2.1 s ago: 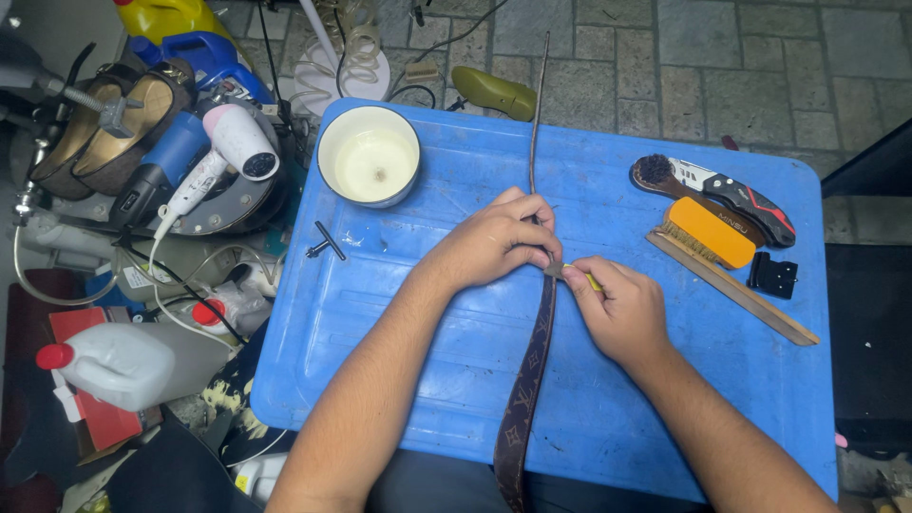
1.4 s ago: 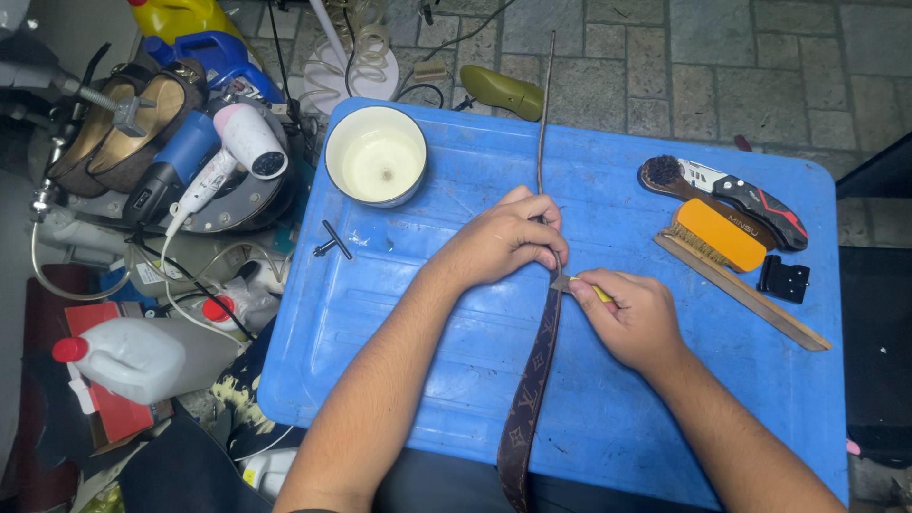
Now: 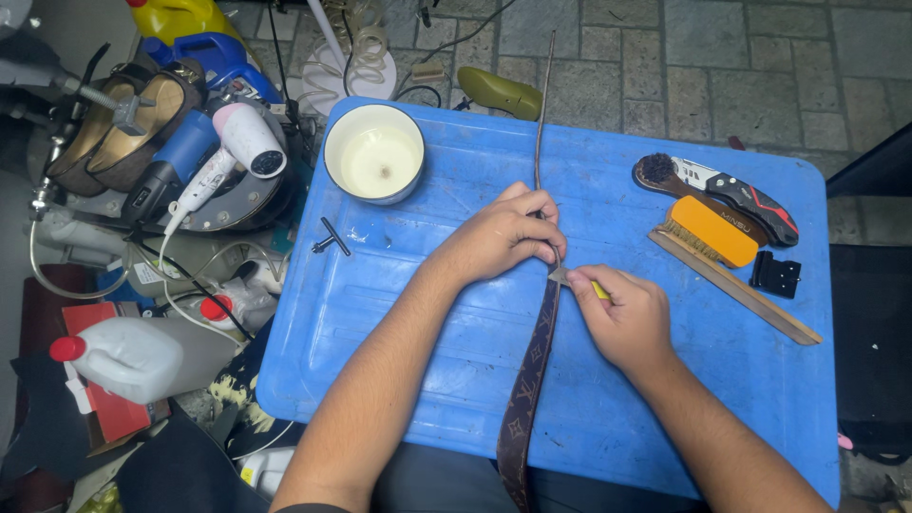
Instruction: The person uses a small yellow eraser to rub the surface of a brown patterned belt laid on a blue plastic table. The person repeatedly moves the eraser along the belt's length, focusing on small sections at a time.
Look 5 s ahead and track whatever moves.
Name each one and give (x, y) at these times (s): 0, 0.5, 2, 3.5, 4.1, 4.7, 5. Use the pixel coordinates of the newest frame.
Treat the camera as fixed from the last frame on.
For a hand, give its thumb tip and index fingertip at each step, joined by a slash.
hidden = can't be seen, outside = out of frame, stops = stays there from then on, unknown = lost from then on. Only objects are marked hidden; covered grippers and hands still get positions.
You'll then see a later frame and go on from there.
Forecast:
small yellow blade tool (eraser): (593, 286) (591, 293) (586, 299) (586, 284) (586, 288) (589, 297) (581, 309)
right hand: (572, 277)/(574, 271) (573, 284)/(573, 280) (564, 289)/(566, 286) (568, 270)/(571, 270) (568, 277)/(569, 275) (569, 287)/(570, 285) (562, 300)/(564, 302)

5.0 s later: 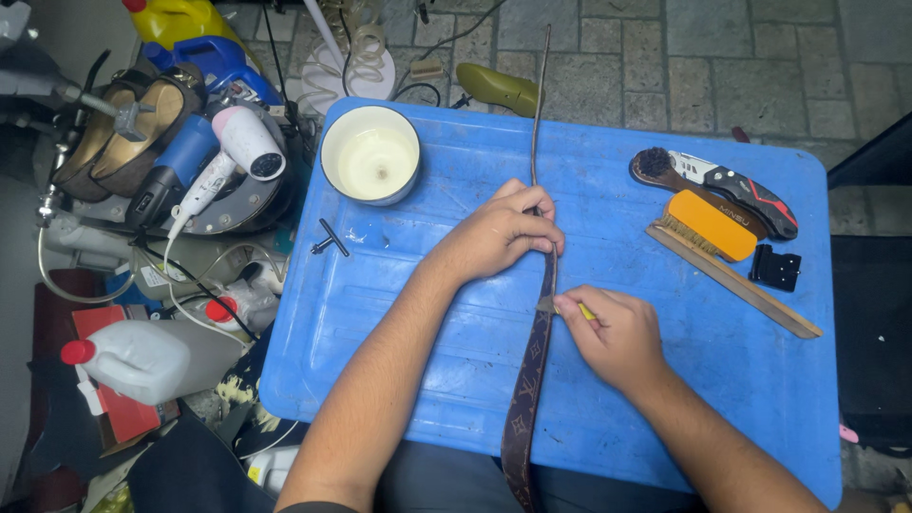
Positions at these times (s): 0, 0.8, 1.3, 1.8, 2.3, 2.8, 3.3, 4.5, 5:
brown patterned leather belt: (549, 282) (548, 282) (548, 295) (548, 288) (549, 285) (549, 282) (549, 284) (553, 304) (551, 282)
small yellow blade tool (eraser): (581, 309) (581, 311) (588, 294) (604, 286) (592, 289) (584, 267) (582, 270) (579, 373) (589, 255)
left hand: (554, 257)/(562, 250) (552, 255)/(559, 248) (547, 259)/(561, 249) (547, 284)/(565, 242) (547, 259)/(553, 251) (545, 238)/(558, 225) (547, 232)/(562, 220) (553, 301)/(570, 261) (551, 280)/(553, 242)
right hand: (561, 301)/(563, 302) (560, 301)/(561, 302) (567, 285)/(569, 285) (589, 283)/(586, 277) (589, 294)/(597, 289) (574, 281)/(593, 274) (568, 287)/(568, 250) (544, 371)/(561, 342) (584, 253)/(578, 247)

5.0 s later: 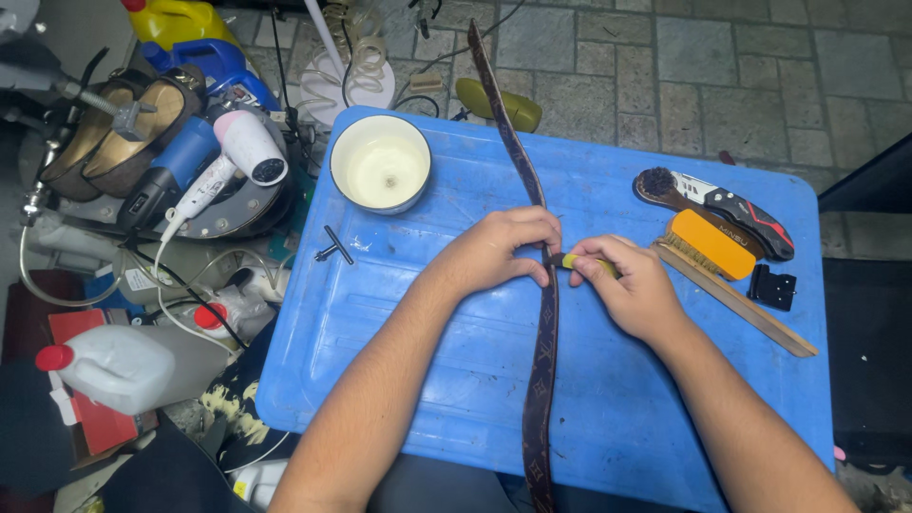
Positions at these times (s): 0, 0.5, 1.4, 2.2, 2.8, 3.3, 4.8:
small yellow blade tool (eraser): (584, 264) (572, 246) (575, 261) (588, 295) (579, 265) (579, 272) (574, 270)
left hand: (548, 287)/(552, 249) (554, 282)/(557, 237) (552, 281)/(557, 237) (552, 279)/(559, 239) stops
right hand: (580, 261)/(574, 255) (566, 248)/(571, 246) (570, 260)/(570, 255) (579, 289)/(577, 287) (575, 266)/(574, 264) (576, 271)/(575, 270) (575, 275)/(571, 273)

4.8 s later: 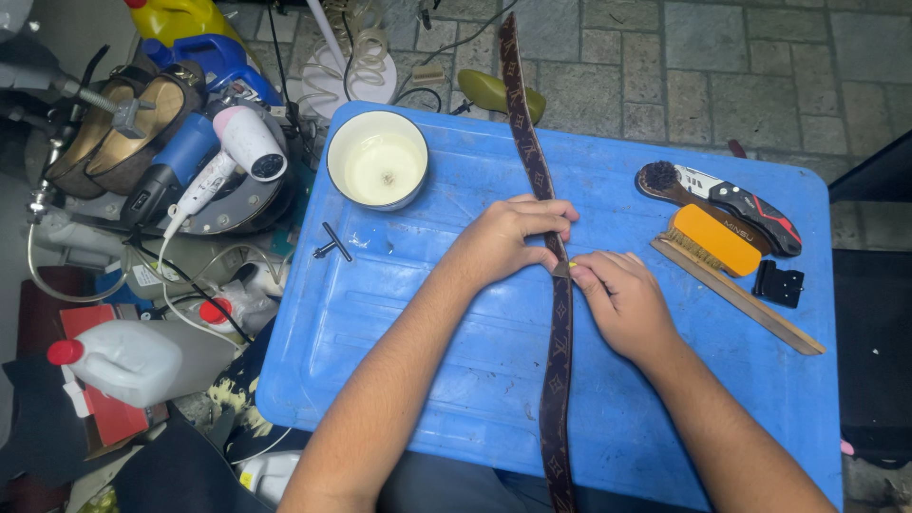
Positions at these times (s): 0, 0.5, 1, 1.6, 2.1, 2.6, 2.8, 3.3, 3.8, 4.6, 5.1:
brown patterned leather belt: (561, 288) (560, 290) (563, 289) (562, 290) (551, 292) (546, 292) (545, 287) (542, 287) (551, 286) stops
small yellow blade tool (eraser): (576, 266) (577, 278) (588, 261) (606, 283) (593, 285) (588, 309) (583, 309) (572, 304) (575, 300) (575, 302) (584, 300)
left hand: (557, 268)/(566, 231) (558, 272)/(564, 233) (559, 275)/(561, 236) (557, 279)/(564, 240) (557, 296)/(565, 283) (555, 285)/(558, 275) (542, 281)/(560, 264) (544, 281)/(553, 266) stops
right hand: (576, 271)/(572, 269) (580, 283)/(575, 280) (592, 262)/(590, 260) (576, 294)/(579, 280) (599, 296)/(589, 284) (577, 319)/(577, 300) (575, 319)/(577, 301) (568, 312)/(571, 303) (573, 308)/(577, 296) (573, 308)/(576, 300) (585, 306)/(587, 300)

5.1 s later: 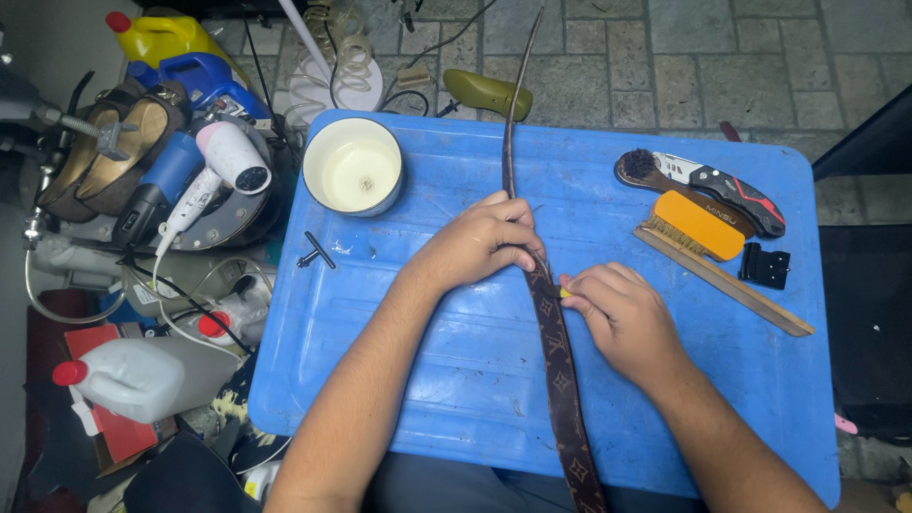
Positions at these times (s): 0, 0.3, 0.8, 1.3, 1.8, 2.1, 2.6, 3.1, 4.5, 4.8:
small yellow blade tool (eraser): (567, 294) (564, 293) (573, 290) (572, 289) (575, 291) (565, 288) (572, 286) (574, 286) (594, 284) (594, 285)
left hand: (531, 273)/(536, 254) (532, 273)/(534, 253) (531, 273)/(533, 253) (528, 274)/(535, 255) (531, 273)/(535, 255) (532, 271)/(535, 253) (532, 271)/(537, 253) (532, 271)/(535, 253) (550, 285)/(552, 273) (552, 280)/(551, 270)
right hand: (568, 300)/(570, 294) (564, 297)/(565, 292) (572, 297)/(572, 289) (574, 296)/(570, 291) (577, 299)/(577, 294) (566, 294)/(568, 290) (573, 291)/(573, 285) (572, 294)/(570, 285) (591, 297)/(591, 291) (582, 297)/(582, 292)

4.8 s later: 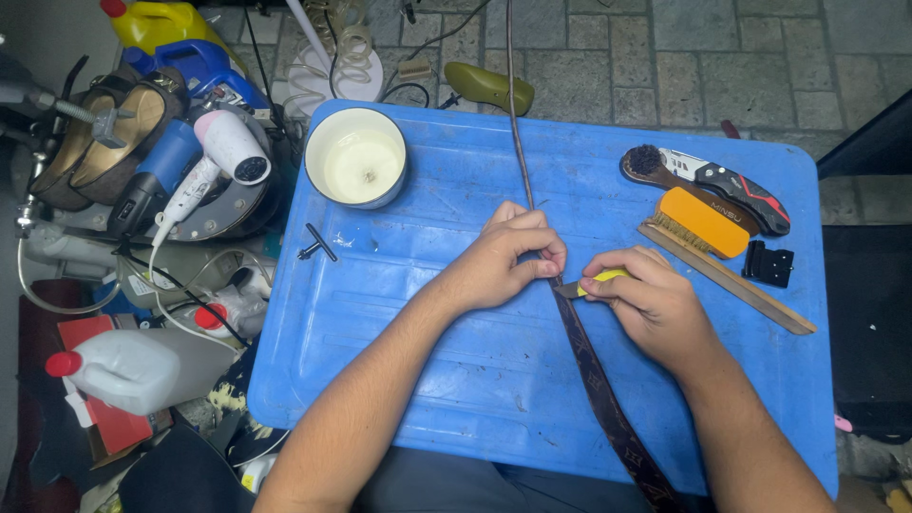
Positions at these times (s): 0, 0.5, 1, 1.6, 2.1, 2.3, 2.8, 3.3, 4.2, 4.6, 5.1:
small yellow blade tool (eraser): (601, 281) (600, 281) (598, 285) (601, 281) (582, 287) (583, 282) (622, 281) (604, 276) (606, 270) (606, 272) (605, 279)
right hand: (589, 293)/(589, 288) (592, 296)/(592, 289) (593, 304)/(593, 292) (592, 301)/(600, 287) (579, 297)/(589, 280) (570, 298)/(583, 283) (604, 279)/(601, 273) (582, 273)/(588, 272) (586, 269)/(587, 271) (584, 271)/(586, 273) (585, 278)/(584, 276)

